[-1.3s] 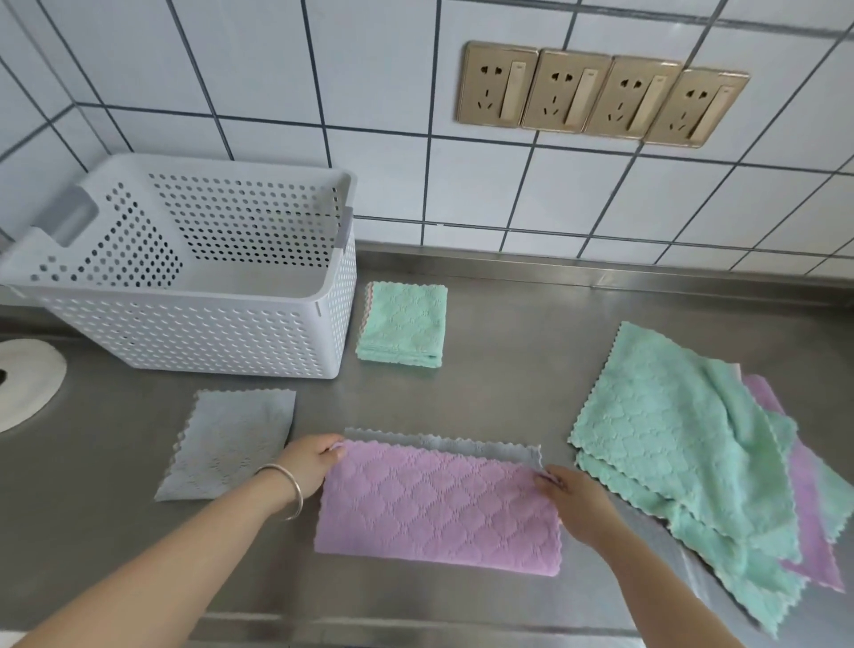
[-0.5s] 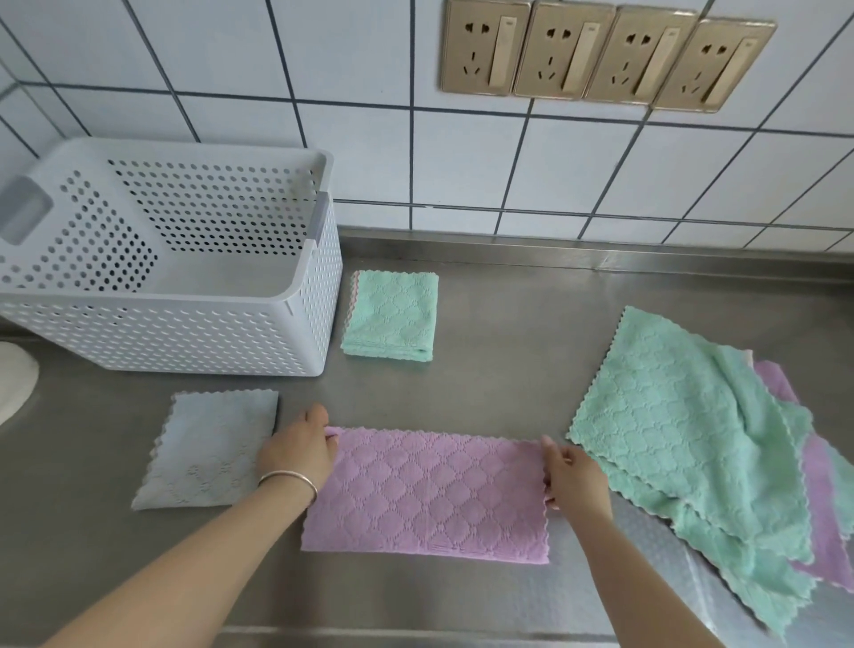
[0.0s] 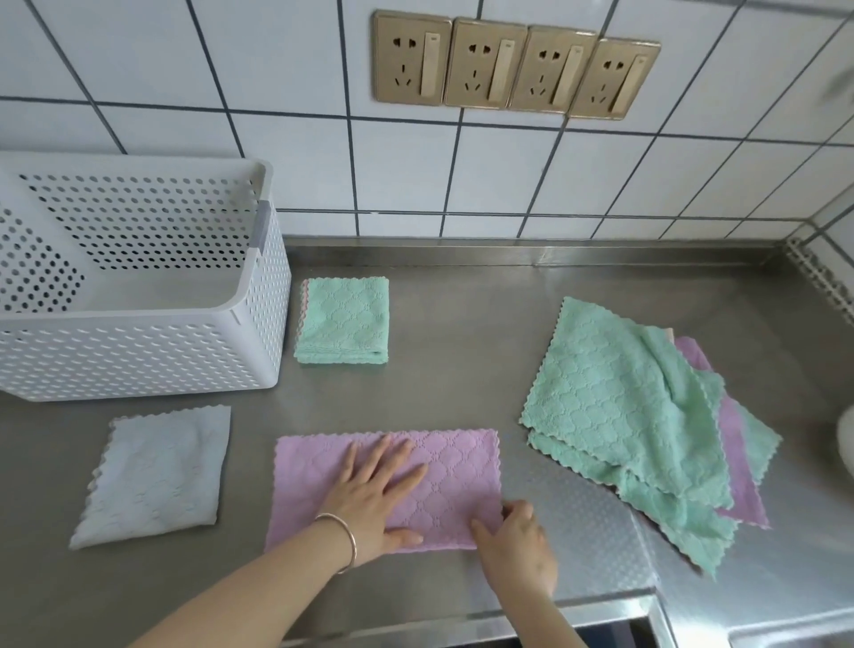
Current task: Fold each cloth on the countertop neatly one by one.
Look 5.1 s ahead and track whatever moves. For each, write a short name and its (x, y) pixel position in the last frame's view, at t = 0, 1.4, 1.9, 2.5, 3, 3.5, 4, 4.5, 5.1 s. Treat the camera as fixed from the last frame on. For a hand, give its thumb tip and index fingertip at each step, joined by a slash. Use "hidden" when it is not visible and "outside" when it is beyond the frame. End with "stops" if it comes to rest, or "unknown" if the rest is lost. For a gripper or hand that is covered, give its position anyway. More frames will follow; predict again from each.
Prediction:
purple and grey cloth: (387, 489) (354, 486) (326, 474) (222, 456) (199, 473) (163, 467) stops
green and pink cloth: (624, 398) (624, 398) (624, 398) (624, 398) (624, 398) (624, 398) (606, 400) (617, 346) (436, 325)
left hand: (417, 542)/(418, 464) (303, 484)/(270, 474) (246, 471)/(226, 484) (115, 459)/(87, 465) (142, 447)/(117, 426) (511, 430)/(517, 416) (543, 415)/(556, 419) (593, 272)/(593, 277) (283, 273)/(294, 288)
right hand: (478, 514)/(505, 507) (342, 539)/(346, 493) (329, 489)/(331, 495) (200, 468)/(213, 466) (240, 459)/(252, 462) (586, 464)/(587, 448) (617, 459)/(601, 443) (782, 373)/(770, 360) (610, 309)/(579, 288)

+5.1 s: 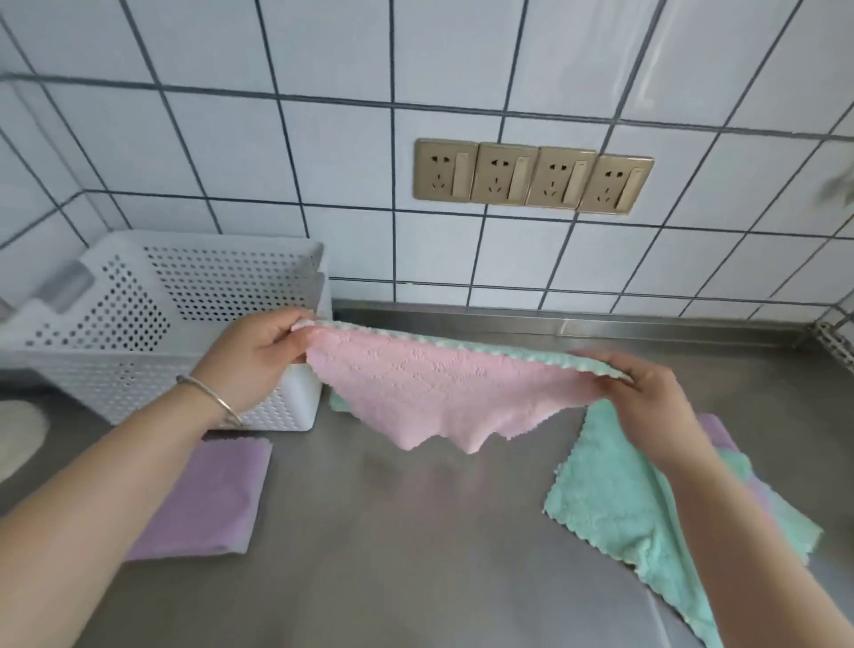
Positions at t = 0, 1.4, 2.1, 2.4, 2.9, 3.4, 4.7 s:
green and pink cloth: (451, 383) (406, 542) (404, 538) (401, 539) (395, 538) (363, 522) (347, 538)
left hand: (327, 332)/(333, 344) (312, 489)/(314, 505) (317, 491)/(306, 490) (412, 561)/(417, 524) (447, 549)/(425, 489) (347, 490)/(353, 505) (319, 521)/(294, 521)
right hand: (597, 376)/(568, 356) (503, 520)/(502, 539) (500, 504)/(505, 523) (516, 558)/(531, 543) (485, 587)/(490, 578) (351, 603)/(357, 532) (382, 531)/(394, 517)

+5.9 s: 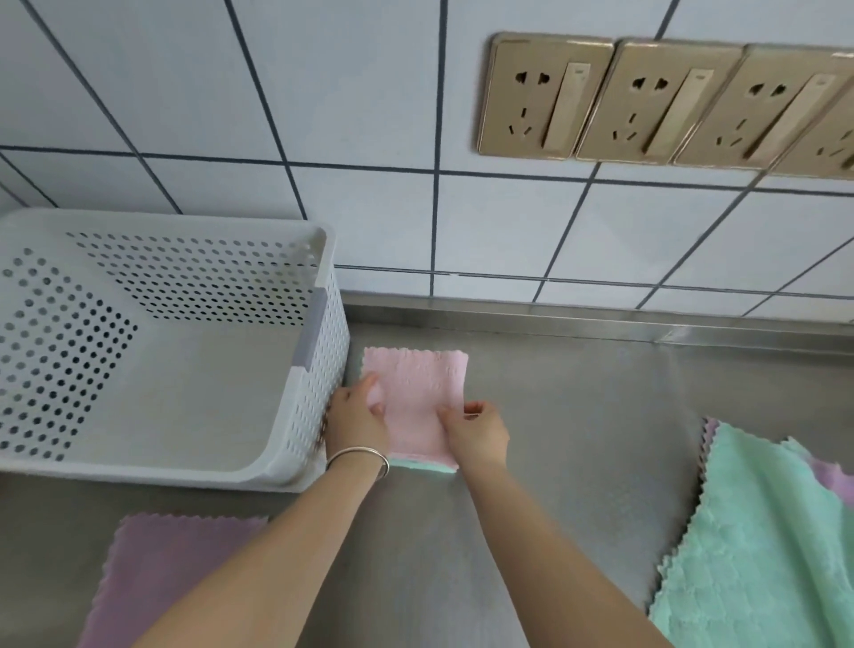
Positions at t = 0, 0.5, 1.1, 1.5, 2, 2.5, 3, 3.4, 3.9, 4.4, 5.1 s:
green and pink cloth: (761, 548) (761, 548) (737, 561) (787, 533) (571, 522) (469, 587) (470, 646) (470, 615) (467, 611) (459, 603) (441, 590)
left hand: (371, 402)/(375, 371) (574, 568)/(597, 519) outside outside/(851, 562) (492, 478)/(513, 581) outside outside (338, 591)/(321, 636) (346, 576)/(331, 593) outside/(513, 635) (452, 626)/outside
right hand: (447, 406)/(462, 406) outside/(708, 624) outside outside outside outside outside (609, 634)/outside (606, 604)/outside outside outside

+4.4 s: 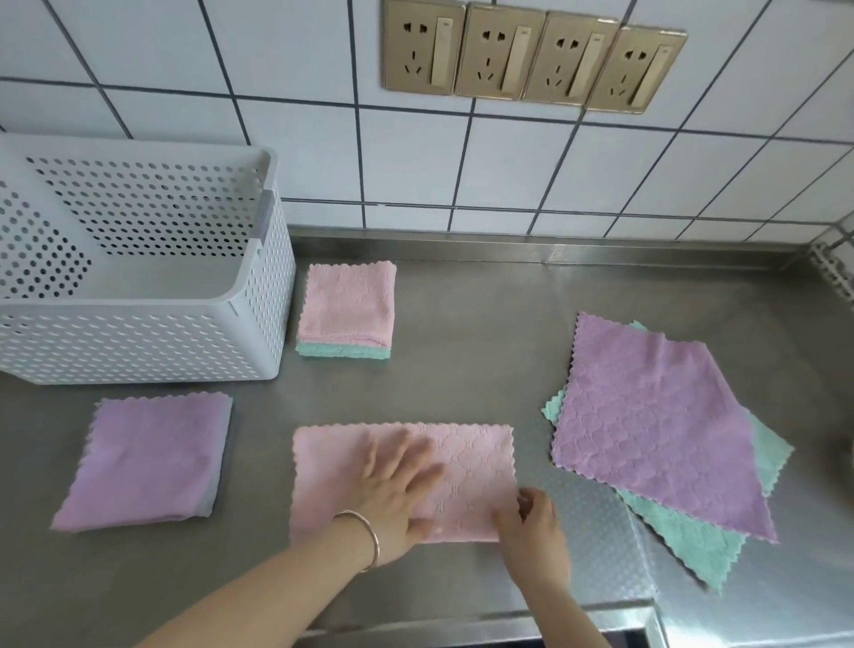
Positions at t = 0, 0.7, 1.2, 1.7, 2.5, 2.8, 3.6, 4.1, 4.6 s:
green and pink cloth: (404, 482) (373, 465) (350, 483) (350, 481) (143, 444) (152, 453) (124, 468) hidden hidden
purple and grey cloth: (654, 421) (654, 421) (654, 421) (654, 421) (654, 421) (654, 421) (654, 421) (654, 421) (681, 410)
left hand: (433, 520)/(438, 461) (386, 430)/(377, 461) (315, 464)/(316, 448) (315, 465)/(292, 468) (103, 420)/(79, 420) (112, 439)/(89, 441) (94, 440)/(69, 428) (513, 451)/(522, 430) (559, 485)/(577, 459)
right hand: (502, 502)/(514, 494) (355, 527)/(362, 504) (351, 531)/(359, 479) (368, 507)/(370, 456) (184, 445)/(191, 449) (202, 446)/(207, 448) (205, 453)/(220, 455) (589, 488)/(590, 460) (622, 465)/(610, 465)

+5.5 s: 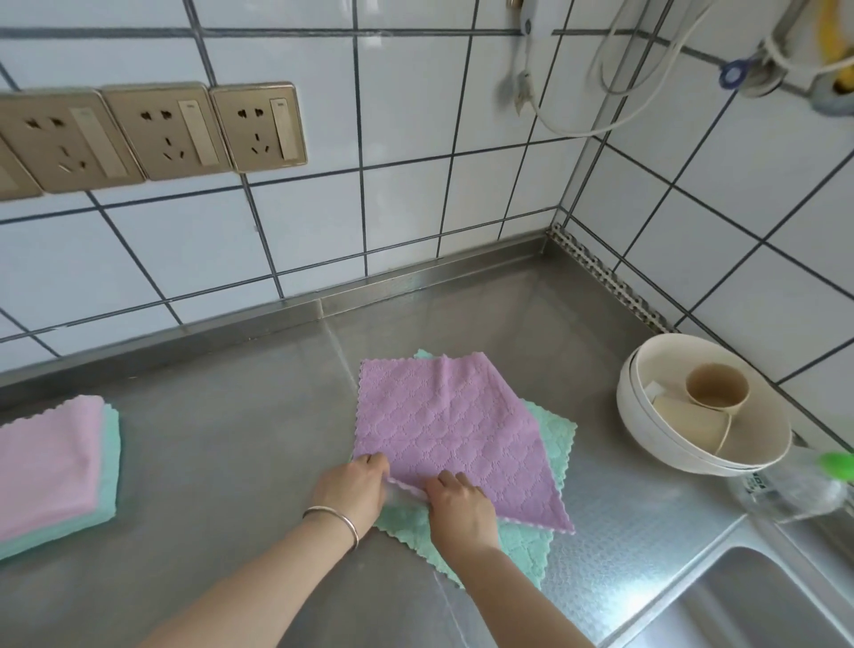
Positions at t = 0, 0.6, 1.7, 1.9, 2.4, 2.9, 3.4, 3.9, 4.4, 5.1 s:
purple and grey cloth: (451, 434) (365, 380) outside outside outside (207, 647) outside outside outside outside
left hand: (375, 492)/(378, 479) (158, 337)/(179, 335) outside outside outside outside outside/(197, 624) outside/(199, 584) outside outside
right hand: (445, 556)/(437, 528) (472, 362)/(473, 365) outside (311, 646)/outside (279, 565)/(272, 587) (278, 541)/(297, 570) (284, 630)/(312, 592) outside outside outside

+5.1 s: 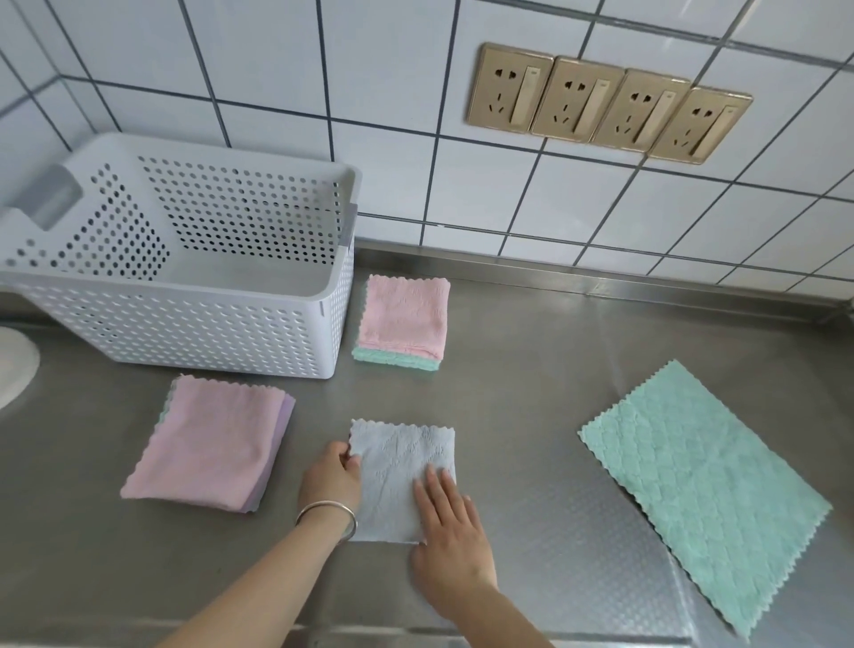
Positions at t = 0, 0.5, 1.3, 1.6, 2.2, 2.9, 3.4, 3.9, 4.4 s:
purple and grey cloth: (400, 481) (406, 485) (415, 300) (410, 311) stops
green and pink cloth: (705, 484) (705, 484) (705, 484) (705, 484) (665, 504) (546, 488) (459, 482) (448, 477) (447, 499)
left hand: (352, 454)/(348, 451) (375, 471)/(349, 482) (406, 307)/(388, 279) (404, 325)/(383, 296) (489, 414)/(496, 374) (458, 528)/(488, 510) (340, 608)/(381, 579) (358, 534)/(366, 546) (366, 491)/(358, 507)
right hand: (419, 551)/(420, 486) (442, 484)/(443, 493) (439, 304)/(437, 313) (436, 319)/(438, 327) (593, 502)/(608, 480) (545, 536)/(533, 512) (487, 555)/(443, 527) (566, 558)/(552, 555) (573, 521)/(568, 523)

